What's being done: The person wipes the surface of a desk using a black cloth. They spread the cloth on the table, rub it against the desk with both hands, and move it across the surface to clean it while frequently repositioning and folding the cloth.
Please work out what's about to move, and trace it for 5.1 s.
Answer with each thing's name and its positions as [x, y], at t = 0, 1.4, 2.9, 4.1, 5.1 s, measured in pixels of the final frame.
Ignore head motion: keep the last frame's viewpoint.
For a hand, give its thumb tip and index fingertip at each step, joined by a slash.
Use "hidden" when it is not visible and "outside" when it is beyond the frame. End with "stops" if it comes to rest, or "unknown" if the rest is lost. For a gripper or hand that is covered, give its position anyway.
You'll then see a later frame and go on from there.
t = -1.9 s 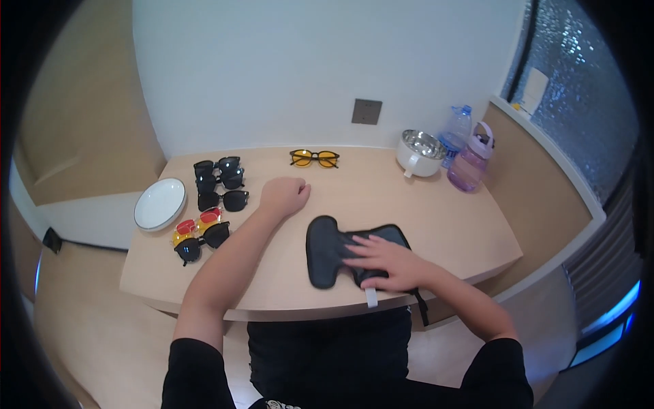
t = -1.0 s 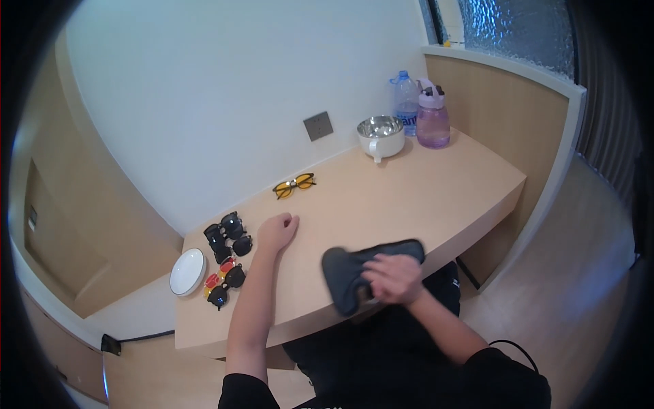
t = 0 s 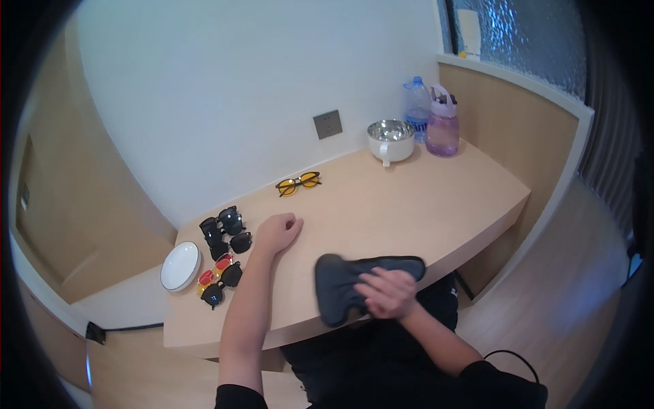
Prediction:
black cloth: [360, 283] [452, 226] [353, 284] [334, 299] [372, 282]
left hand: [301, 222]/[293, 229] [289, 247]/[278, 256] [292, 245]/[283, 254] stops
right hand: [366, 297]/[358, 286] [464, 237]/[459, 228] [341, 309]/[333, 298] [322, 321]/[311, 311] [366, 301]/[359, 294]

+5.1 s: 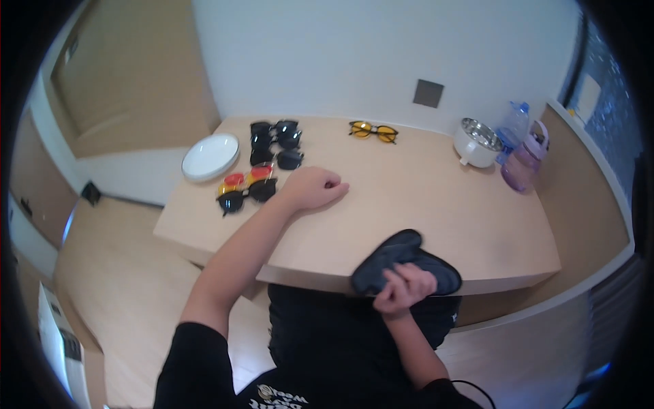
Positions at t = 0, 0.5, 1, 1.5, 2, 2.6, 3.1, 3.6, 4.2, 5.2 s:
black cloth: [404, 267] [419, 267] [443, 264] [415, 264] [436, 265] [441, 259] [462, 259] [421, 260] [436, 261] [416, 265]
left hand: [347, 187]/[329, 193] [342, 187]/[324, 192] [340, 189]/[322, 193] [345, 198]/[326, 200] [364, 221]/[342, 223] [380, 202]/[361, 208] [410, 234]/[389, 235] [406, 219]/[386, 223] [405, 228]/[385, 226] [405, 230]/[384, 230]
right hand: [388, 282]/[385, 271] [421, 280]/[418, 270] [429, 275]/[429, 265] [417, 280]/[412, 267] [416, 278]/[421, 265] [439, 271]/[441, 260] [456, 270]/[457, 265] [418, 275]/[417, 266] [419, 268]/[423, 260] [404, 274]/[406, 269]

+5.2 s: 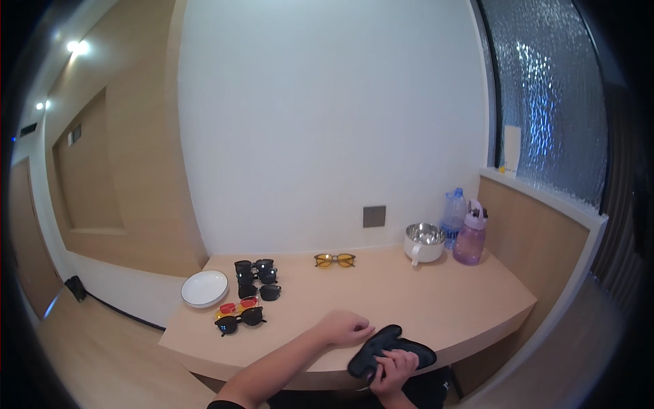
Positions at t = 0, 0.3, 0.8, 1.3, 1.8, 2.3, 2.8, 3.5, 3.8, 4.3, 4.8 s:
black cloth: [389, 354] [386, 356] [432, 338] [392, 355] [429, 339] [369, 361] [421, 340] [408, 340] [403, 326] [368, 309] [361, 309]
left hand: [373, 330]/[357, 334] [374, 329]/[356, 334] [375, 328]/[361, 334] [373, 330]/[357, 335] [372, 328]/[357, 334] [373, 329]/[357, 333] [373, 325]/[358, 330] [377, 321]/[365, 328] [386, 325]/[377, 329] [376, 332]/[365, 338] [351, 315]/[337, 324]
right hand: [381, 363]/[382, 359] [381, 367]/[377, 360] [436, 345]/[435, 343] [384, 368]/[381, 361] [435, 347]/[432, 343] [365, 373]/[359, 364] [430, 350]/[428, 343] [403, 348]/[404, 334] [388, 336]/[389, 318] [349, 317]/[345, 300] [347, 319]/[340, 300]

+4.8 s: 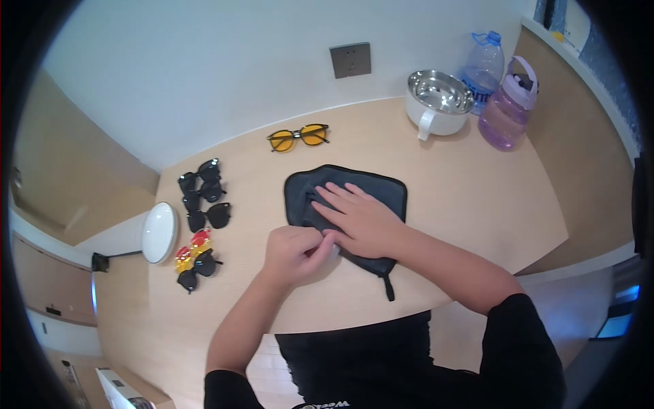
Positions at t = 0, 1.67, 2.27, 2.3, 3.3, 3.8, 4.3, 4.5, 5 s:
black cloth: [347, 213] [338, 290] [423, 268] [422, 267] [362, 271] [346, 200] [338, 211] [340, 209] [340, 190]
left hand: [331, 237]/[313, 252] [328, 208]/[316, 219] [332, 209]/[322, 218] [333, 209]/[324, 217] [339, 219]/[332, 214] [317, 205]/[310, 199] [304, 193]/[297, 183] [300, 193]/[291, 176] [308, 197]/[301, 174]
right hand: [329, 232]/[317, 201] [303, 320]/[304, 293] [435, 286]/[430, 275] [436, 283]/[431, 275] [340, 289]/[330, 257] [320, 207]/[309, 184] [320, 245]/[305, 222] [326, 230]/[308, 206] [333, 195]/[324, 170]

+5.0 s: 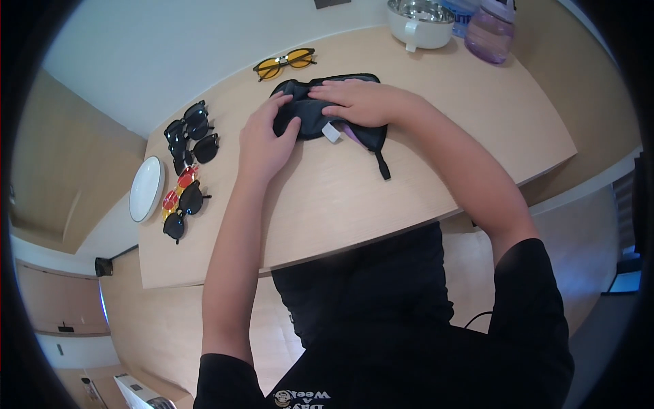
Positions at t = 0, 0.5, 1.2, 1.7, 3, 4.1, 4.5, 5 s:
black cloth: [329, 108] [321, 113] [329, 174] [338, 189] [340, 211] [348, 204] [296, 225] [279, 228]
left hand: [296, 117]/[287, 96] [304, 134]/[302, 109] [408, 301]/[416, 297] [319, 224]/[319, 218] [342, 230]/[320, 173] [347, 243]/[335, 194] [285, 261]/[276, 222] [282, 263]/[269, 225]
right hand: [323, 113]/[311, 94] [317, 123]/[305, 102] [328, 202]/[318, 164] [344, 225]/[334, 193] [336, 223]/[331, 186] [361, 237]/[350, 196] [309, 250]/[292, 219] [288, 260]/[275, 229]

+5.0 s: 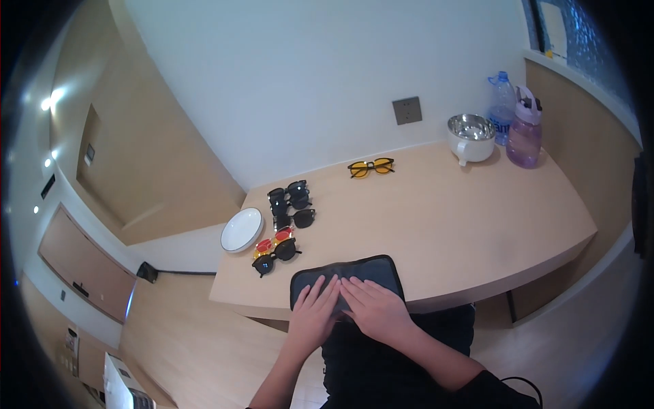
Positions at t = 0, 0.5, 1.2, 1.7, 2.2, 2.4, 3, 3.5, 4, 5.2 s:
black cloth: [346, 287] [429, 274] [458, 267] [433, 274] [425, 277] [424, 277] [385, 285] [349, 292] [395, 282] [351, 290]
left hand: [339, 315]/[340, 283] [419, 304]/[428, 264] [455, 303]/[460, 261] [416, 306]/[413, 272] [417, 310]/[408, 272] [451, 301]/[445, 257] [412, 306]/[404, 266] [348, 313]/[336, 276] [401, 306]/[396, 266] [349, 317]/[353, 277]
right hand: [346, 312]/[344, 286] [438, 275]/[437, 271] [471, 263]/[472, 245] [430, 266]/[435, 243] [437, 303]/[433, 267] [447, 300]/[448, 265] [413, 301]/[410, 277] [352, 318]/[343, 276] [405, 308]/[403, 268] [349, 313]/[360, 270]

